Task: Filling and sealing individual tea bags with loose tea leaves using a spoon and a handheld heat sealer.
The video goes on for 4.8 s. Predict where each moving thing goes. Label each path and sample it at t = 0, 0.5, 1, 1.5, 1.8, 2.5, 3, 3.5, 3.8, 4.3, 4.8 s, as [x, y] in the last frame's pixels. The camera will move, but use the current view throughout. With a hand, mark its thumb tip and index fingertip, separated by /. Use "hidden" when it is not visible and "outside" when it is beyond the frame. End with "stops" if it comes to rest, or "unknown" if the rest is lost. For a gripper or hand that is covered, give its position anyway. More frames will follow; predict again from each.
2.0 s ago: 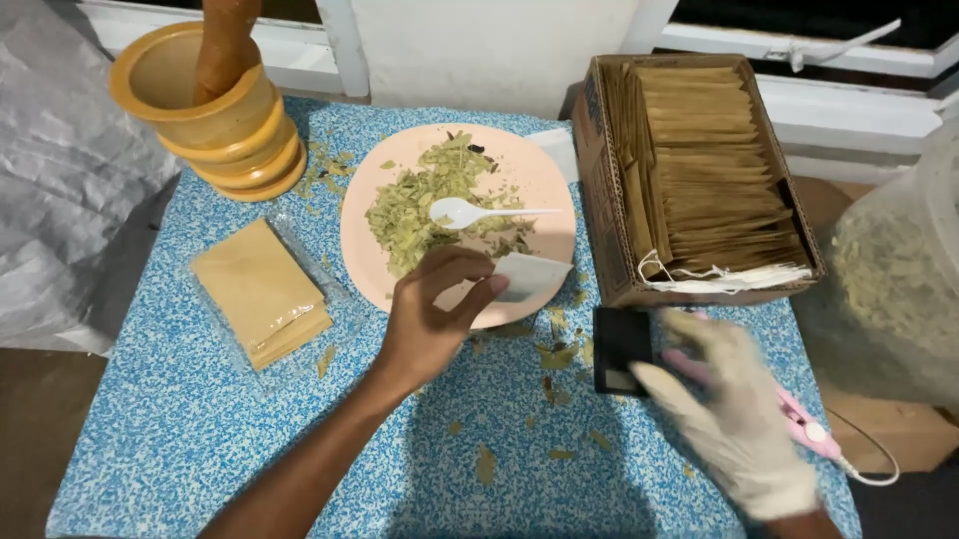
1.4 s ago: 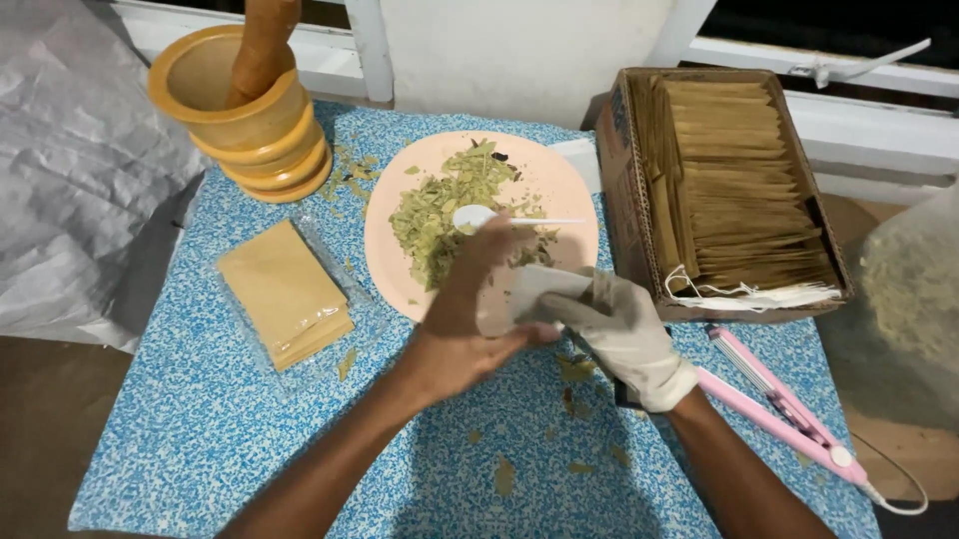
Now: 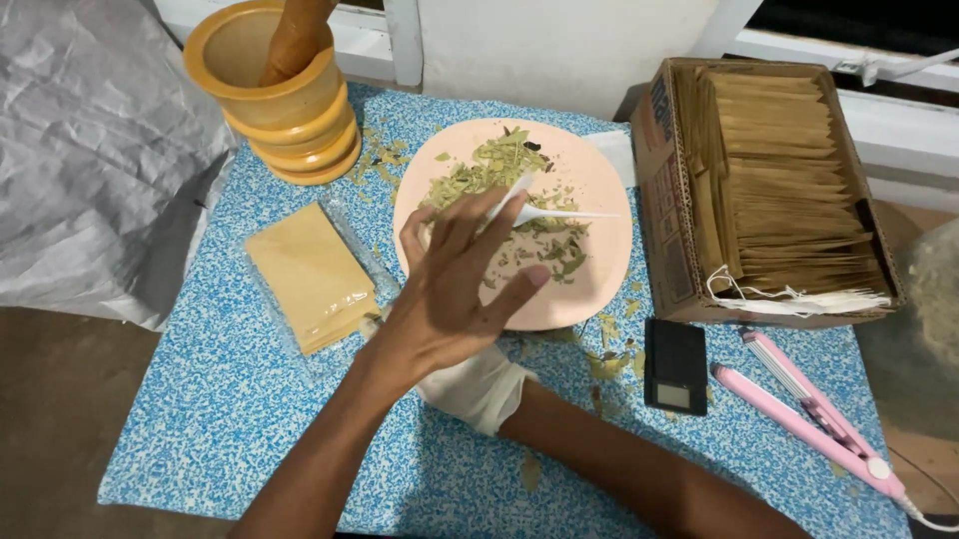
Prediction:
white filled tea bag: [511, 195] [531, 208] [535, 215] [542, 221] [544, 221] [533, 209] [528, 218] [538, 242] [551, 271] [561, 280] [561, 281]
brown paper pouch: [310, 273] [310, 273] [308, 268] [311, 270] [311, 269] [351, 335] [542, 359] [592, 342] [590, 343] [585, 350] [573, 350]
left hand: [547, 275]/[522, 199] [542, 289]/[534, 218] [514, 297]/[539, 229] [500, 303]/[548, 231] [500, 302]/[547, 234] [509, 282]/[538, 220] [522, 278]/[533, 235] [532, 281]/[539, 258] [542, 298]/[543, 294] [556, 303]/[555, 302] [560, 309]/[556, 306]
right hand: [460, 351]/[471, 382] [494, 319]/[499, 335] [491, 333]/[492, 345] [496, 342]/[493, 349] [498, 347]/[493, 352] [473, 371]/[459, 367] [594, 310]/[569, 318] [583, 298]/[572, 281] [572, 296]/[565, 277] [578, 306]/[571, 286] [567, 309]/[563, 290]

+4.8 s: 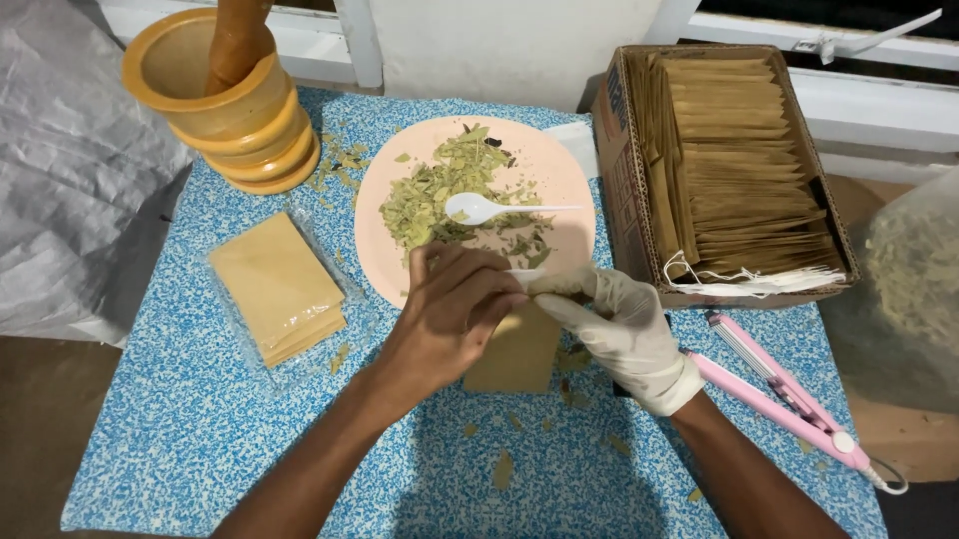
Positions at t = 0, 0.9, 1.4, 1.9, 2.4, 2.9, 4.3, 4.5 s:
white filled tea bag: [523, 275] [521, 278] [524, 279] [527, 274] [528, 279] [528, 280] [460, 257] [465, 254]
brown paper pouch: [515, 344] [517, 345] [517, 347] [520, 335] [525, 338] [525, 338] [534, 220] [516, 244]
left hand: [523, 304]/[519, 301] [523, 299]/[518, 299] [525, 300]/[519, 304] [524, 302]/[517, 302] [524, 300]/[518, 303] [523, 301]/[519, 302] [493, 260]/[474, 262] [498, 269]/[472, 265]
right hand: [529, 303]/[525, 284] [534, 296]/[527, 281] [534, 300]/[528, 284] [556, 288]/[542, 282] [554, 301]/[542, 286] [544, 313]/[540, 295] [578, 239]/[566, 285] [526, 278]/[544, 277]

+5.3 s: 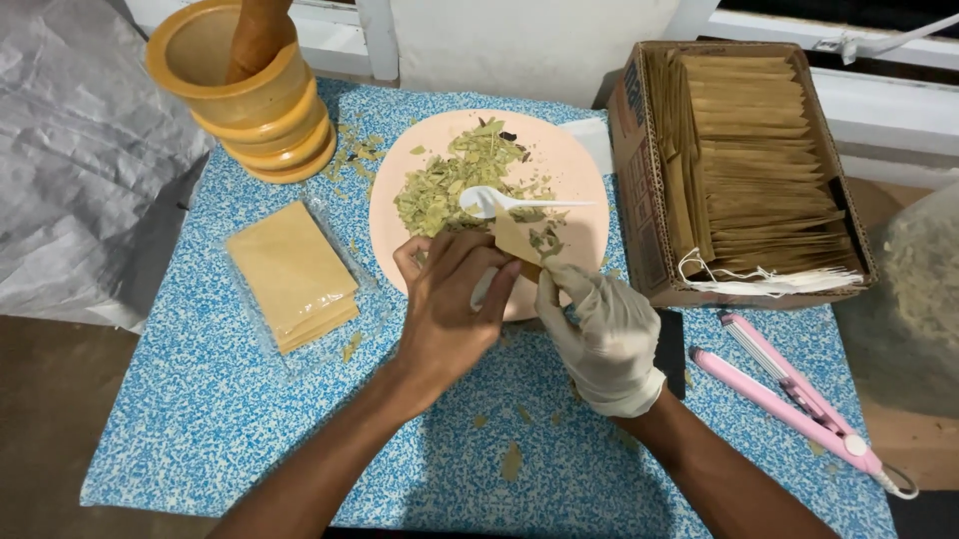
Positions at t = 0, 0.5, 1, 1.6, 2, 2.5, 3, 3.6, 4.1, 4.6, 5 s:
white filled tea bag: [482, 287] [485, 296] [444, 213] [443, 210] [444, 204] [443, 203] [448, 205] [456, 209] [448, 221] [439, 234] [438, 235]
brown paper pouch: [520, 244] [491, 234] [538, 219] [533, 232] [529, 227] [528, 219] [535, 225] [546, 230] [552, 239] [544, 252] [543, 257]
left hand: [515, 266]/[508, 276] [518, 272]/[513, 283] [470, 223]/[457, 217] [456, 222]/[462, 221] [447, 216]/[458, 219] [443, 218]/[459, 218] [452, 218]/[466, 220] [459, 223]/[470, 227] [464, 228]/[475, 231] stops
right hand: [548, 270]/[553, 275] [545, 270]/[529, 259] [611, 241]/[610, 215] [595, 241]/[605, 239] [576, 245]/[588, 221] [574, 259]/[583, 226] [593, 259]/[597, 233] [583, 271]/[585, 236] [605, 259]/[594, 239] [581, 273]/[570, 249] [582, 264]/[572, 241]

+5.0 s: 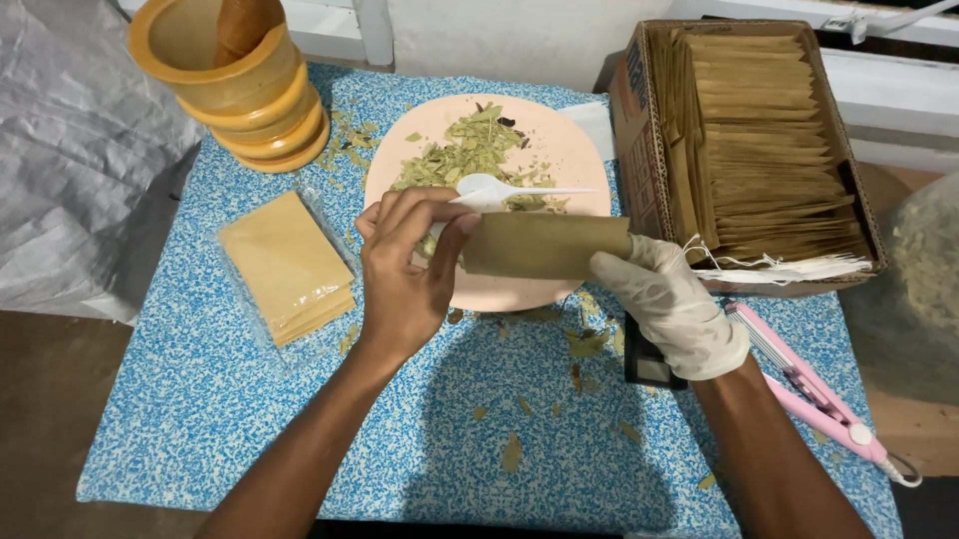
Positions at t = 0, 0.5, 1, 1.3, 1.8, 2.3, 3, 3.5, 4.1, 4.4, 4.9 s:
white filled tea bag: [437, 225] [447, 216] [450, 212] [452, 211] [449, 211] [468, 197] [541, 228] [542, 239] [547, 240] [545, 242] [540, 233]
brown paper pouch: [545, 246] [546, 246] [542, 250] [542, 252] [540, 247] [537, 258] [514, 294] [511, 297] [516, 298] [516, 300] [516, 292]
left hand: [469, 216]/[472, 221] [472, 215]/[478, 221] [467, 211]/[472, 217] [465, 210]/[470, 216] [462, 211]/[467, 216] [462, 214]/[468, 205] [553, 358]/[539, 245] [550, 345]/[538, 250] [553, 343]/[536, 254] [551, 342]/[540, 256] [534, 312]/[539, 244]
right hand: [585, 252]/[574, 229] [589, 268]/[581, 251] [589, 286]/[581, 270] [588, 293]/[580, 276] [585, 303]/[576, 286] [584, 314]/[575, 298] [597, 325]/[586, 307] [595, 323]/[584, 305] [599, 329]/[587, 312] [599, 331]/[585, 313] [598, 336]/[584, 320]

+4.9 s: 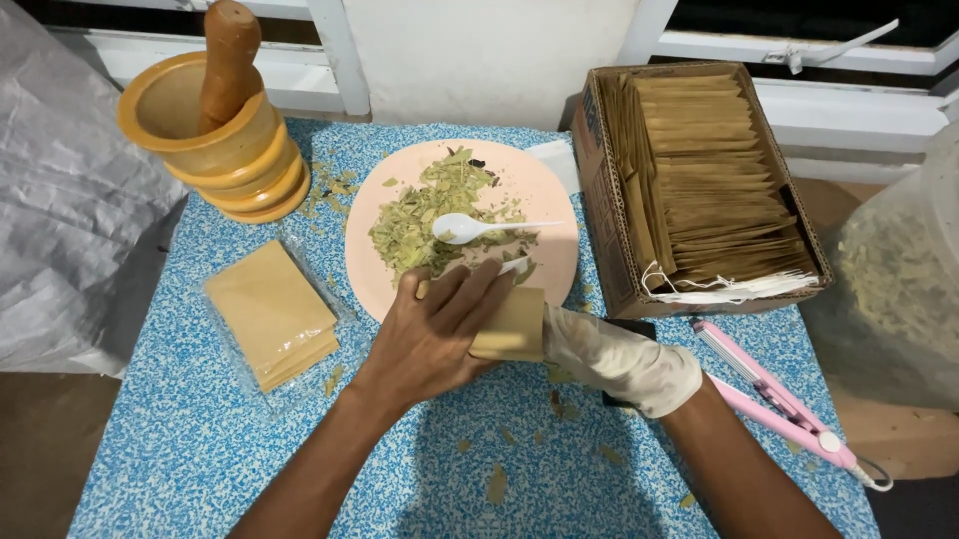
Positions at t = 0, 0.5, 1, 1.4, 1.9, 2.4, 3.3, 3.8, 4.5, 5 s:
left hand: [512, 343]/[511, 278] [514, 345]/[513, 273] [521, 356]/[506, 278] [521, 349]/[509, 277] [523, 348]/[510, 277] [526, 350]/[508, 283] [528, 358]/[518, 292] [531, 361]/[520, 292] [528, 356]/[503, 279] [522, 341]/[493, 269]
right hand: [583, 360]/[569, 345] [584, 363]/[569, 349] [587, 365]/[571, 352] [589, 367]/[571, 356] [588, 370]/[570, 361] [558, 312]/[537, 309] [525, 324]/[517, 340] [535, 306]/[524, 321] [552, 280]/[536, 292] [556, 268]/[537, 277]

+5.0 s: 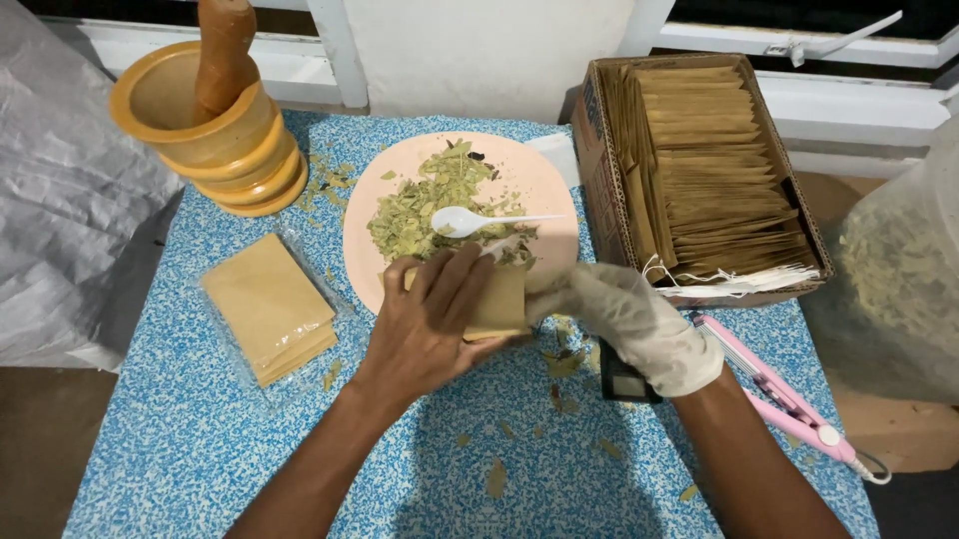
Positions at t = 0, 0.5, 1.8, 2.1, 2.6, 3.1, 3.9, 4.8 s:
white filled tea bag: [499, 249] [497, 250] [548, 271] [569, 262] [560, 264] [563, 266] [549, 278] [543, 282]
left hand: [517, 333]/[488, 261] [513, 339]/[487, 266] [525, 351]/[500, 272] [521, 337]/[488, 261] [517, 331]/[476, 250] [524, 336]/[475, 245] [521, 335]/[472, 244] [521, 333]/[480, 247]
right hand: [551, 260]/[532, 269] [558, 265]/[551, 245] [537, 268]/[540, 268] [566, 254]/[572, 243] [547, 262]/[563, 241] [558, 261]/[575, 246] [518, 279]/[536, 250] [529, 271]/[550, 235]

